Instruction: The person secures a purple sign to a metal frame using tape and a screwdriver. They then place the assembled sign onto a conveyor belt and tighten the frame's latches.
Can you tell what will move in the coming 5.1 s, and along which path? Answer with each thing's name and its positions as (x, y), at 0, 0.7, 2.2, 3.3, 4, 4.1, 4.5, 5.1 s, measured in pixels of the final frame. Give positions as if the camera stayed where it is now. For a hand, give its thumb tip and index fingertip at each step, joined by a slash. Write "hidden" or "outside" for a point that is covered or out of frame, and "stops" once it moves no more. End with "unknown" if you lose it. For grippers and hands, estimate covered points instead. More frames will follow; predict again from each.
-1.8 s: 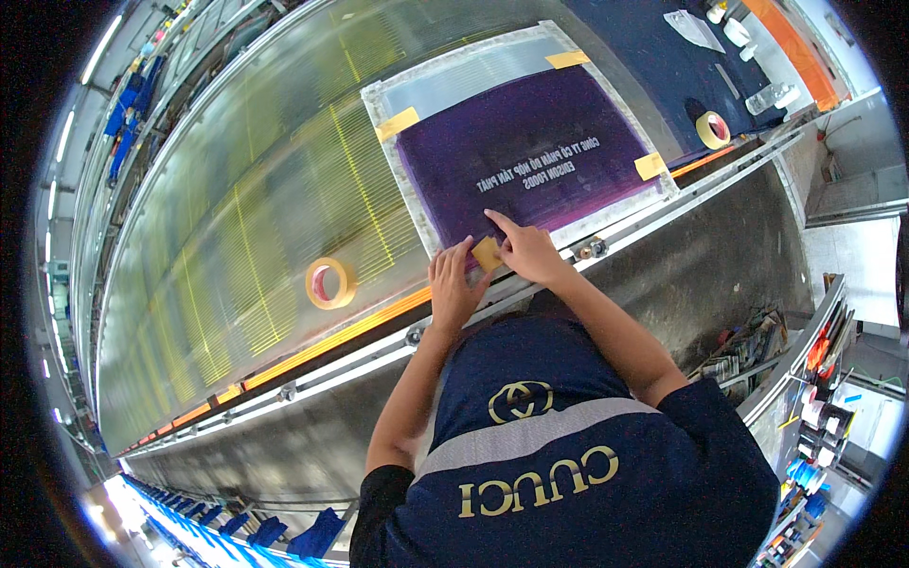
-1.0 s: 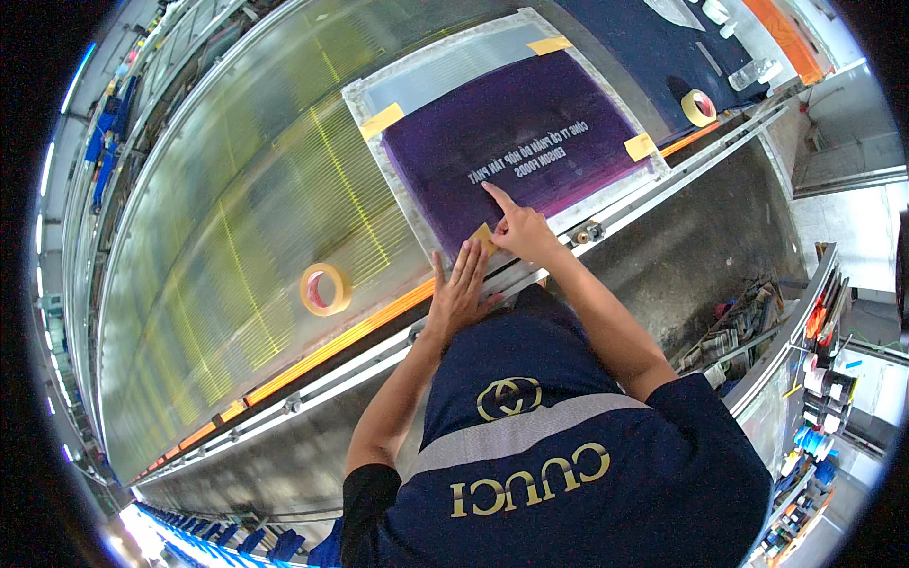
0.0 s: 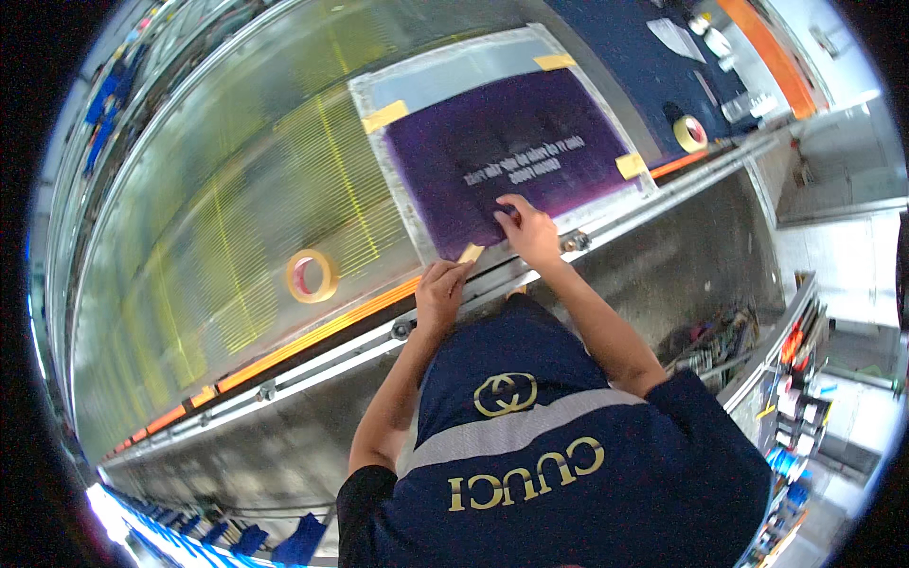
short piece of yellow tape: (470, 256) (480, 230) (433, 225) (441, 191) (421, 196) (422, 199) (388, 186) (447, 227)
left hand: (465, 277)/(468, 263) (458, 291)/(449, 262) (430, 270)/(419, 256) (427, 217)/(406, 183) (416, 205)/(397, 179) (397, 205)/(399, 199) (356, 192)/(363, 195) (375, 209)/(376, 189)
right hand: (497, 221)/(502, 204) (492, 230)/(494, 226) (460, 254)/(451, 233) (446, 202)/(430, 183) (441, 191)/(430, 193) (438, 195)/(430, 195) (467, 176)/(460, 152) (456, 233)/(449, 214)

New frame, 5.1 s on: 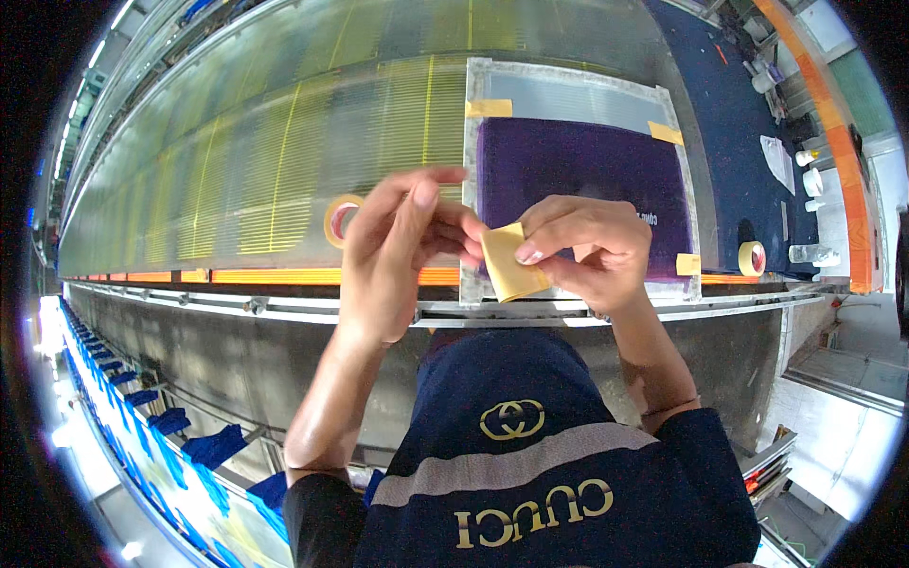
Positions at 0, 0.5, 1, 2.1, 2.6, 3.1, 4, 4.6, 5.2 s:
short piece of yellow tape: (513, 263) (494, 227) (487, 152) (415, 223) (421, 221) (434, 223) (423, 226) (434, 296) outside
left hand: (452, 213)/(458, 190) (478, 239)/(472, 217) (475, 165)/(468, 150) (390, 208)/(413, 177) (396, 211)/(408, 192) (404, 228)/(389, 176) (425, 253)/(394, 252) (419, 315)/(417, 295) (220, 563)/(208, 558)
right hand: (518, 273)/(521, 253) (509, 247)/(513, 219) (500, 173)/(508, 160) (457, 226)/(425, 189) (460, 253)/(468, 158) (453, 249)/(448, 230) (452, 250)/(453, 206) (442, 303)/(440, 288) (365, 256)/(361, 226)

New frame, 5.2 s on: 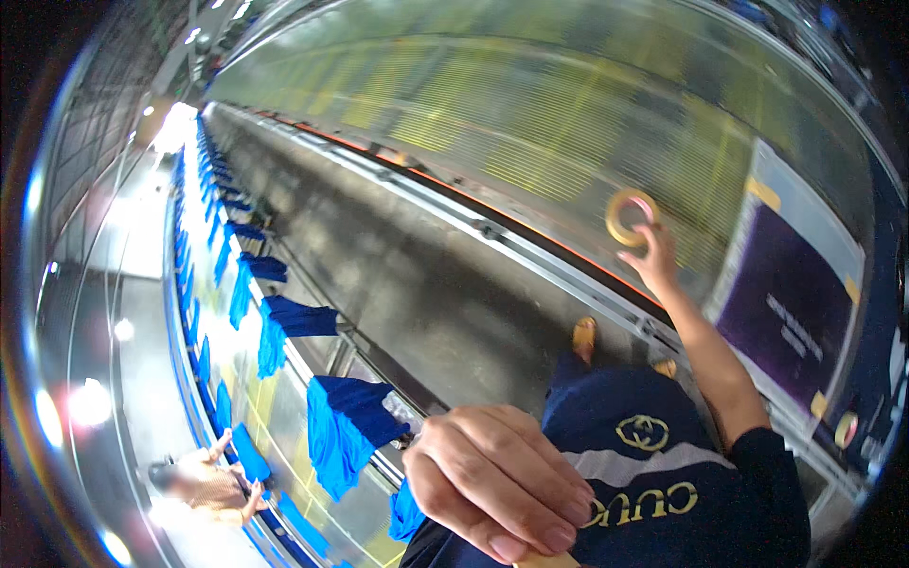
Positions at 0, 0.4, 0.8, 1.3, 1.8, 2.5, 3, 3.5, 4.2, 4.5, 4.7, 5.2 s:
long strip of yellow tape: hidden hidden hidden (702, 365) (713, 350) (712, 314) (710, 306) (708, 304) (708, 297) (734, 300) (736, 313) (724, 312)
roll of yellow tape: (632, 217) (617, 242) (649, 353) (677, 345) (690, 305) (618, 227) stops
left hand: (502, 542)/(511, 540) (405, 535)/(398, 535) (641, 407)/(645, 357) (676, 359)/(682, 334) (707, 309)/(692, 305) (690, 298)/(680, 290) (691, 290)/(683, 293) (687, 287)/(680, 292) (704, 265)/(693, 278) (724, 274)/(718, 238) (784, 460)/(794, 461) (717, 310)/(722, 305)
right hand: (627, 251)/(642, 225) (638, 270)/(646, 252) (682, 373)/(675, 325) (724, 377)/(724, 372) (738, 367)/(735, 368) (735, 328)/(737, 325) (727, 317)/(763, 293) (727, 316)/(760, 293) (711, 312)/(725, 300) (730, 308)/(735, 311) (740, 315)/(731, 315) (726, 319)/(721, 320)

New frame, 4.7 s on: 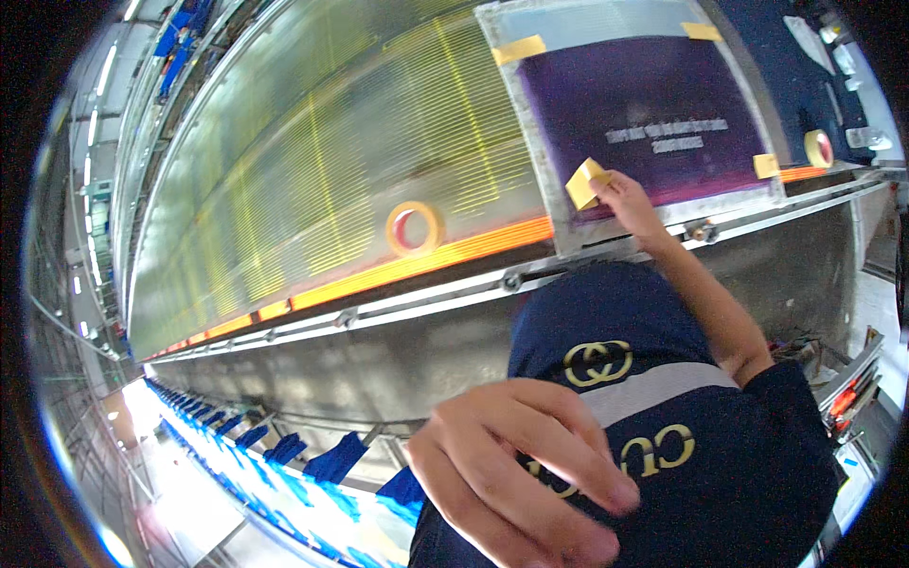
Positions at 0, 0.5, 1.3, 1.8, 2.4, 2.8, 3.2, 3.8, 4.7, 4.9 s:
purple printing screen in metal frame: (632, 108) (632, 108) (632, 108) (632, 108) (634, 113) (628, 121) (621, 120) (623, 112) outside (425, 26)
long strip of yellow tape: (585, 183) (574, 194) (563, 201) (533, 209) (563, 204) (544, 211) (544, 220) (564, 214) hidden hidden
left hand: (527, 550)/(536, 558) (540, 225)/(539, 218) (544, 228)/(544, 218) (517, 215)/(521, 210) (579, 218)/(534, 204) (518, 201)/(528, 211) (493, 162)/(506, 199) (509, 176)/(517, 195) (521, 68)/(531, 93) (574, 79)/(578, 98)
right hand: (589, 182)/(584, 187) (579, 201)/(580, 199) (579, 222)/(574, 204) (552, 215)/(546, 204) (769, 172)/(776, 163) (759, 160)/(755, 151) (744, 121)/(746, 142) (749, 133)/(746, 125) (822, 64)/(800, 31) (670, 41)/(650, 52)

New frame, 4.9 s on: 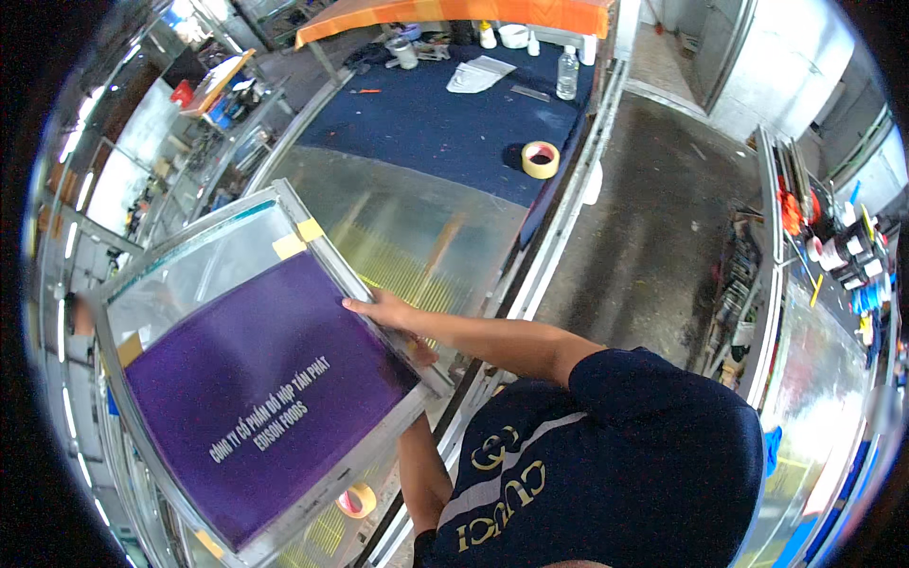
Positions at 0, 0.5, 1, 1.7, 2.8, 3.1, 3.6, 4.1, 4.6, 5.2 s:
purple printing screen in metal frame: (263, 376) (370, 354) (433, 274) stops
left hand: (346, 351)/(368, 348) (327, 369)/(327, 367) (492, 223)/(468, 219) (666, 183)/(661, 175) (542, 13)/(534, 16) (481, 20)/(477, 25) (434, 44)/(432, 48) (436, 69)/(434, 76) (436, 39)/(435, 42) (470, 13)/(473, 17)
right hand: (343, 303)/(362, 297) (397, 280)/(415, 260) (465, 279)/(466, 276) (676, 160)/(673, 163) (615, 45)/(615, 50) (553, 23)/(558, 28) (477, 12)/(484, 12) (420, 11)/(422, 13) (421, 46)/(418, 49) (426, 48)/(420, 52)

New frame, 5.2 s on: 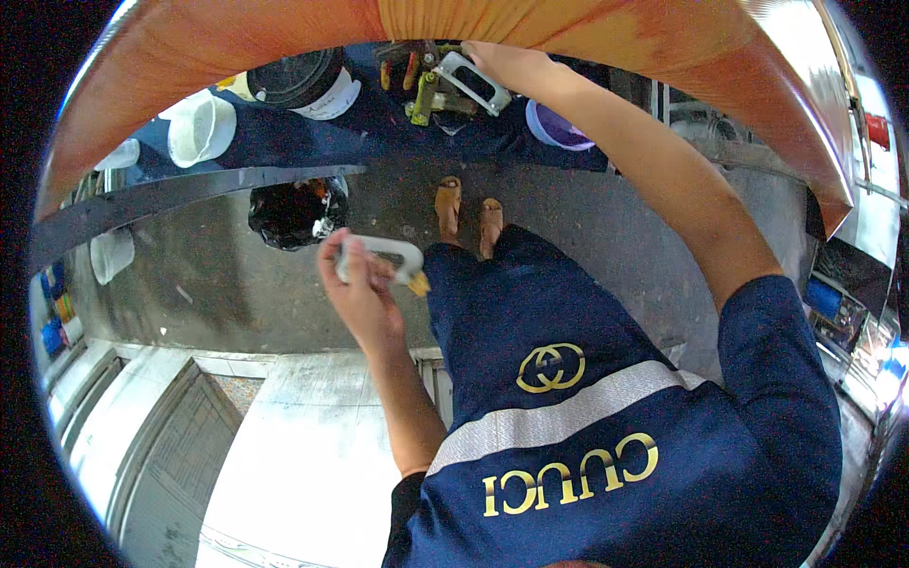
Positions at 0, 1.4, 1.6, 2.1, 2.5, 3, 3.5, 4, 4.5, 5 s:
metal frame latch bracket: (381, 260) (439, 398) (406, 448) (294, 514) (256, 498) (156, 416) (97, 340) (57, 229) hidden hidden
left hand: (355, 241)/(343, 227) (460, 369)/(394, 346) (378, 470)/(355, 404) (281, 516)/(259, 479) (250, 515)/(239, 481) (146, 422)/(150, 401) (87, 346)/(94, 328) (58, 225)/(60, 214) unknown
right hand: (463, 62)/(462, 29) (469, 407)/(461, 387) (422, 453)/(408, 445) (305, 523)/(290, 528) (233, 486)/(230, 477) (145, 401)/(143, 393) (89, 326)/(97, 320) unknown

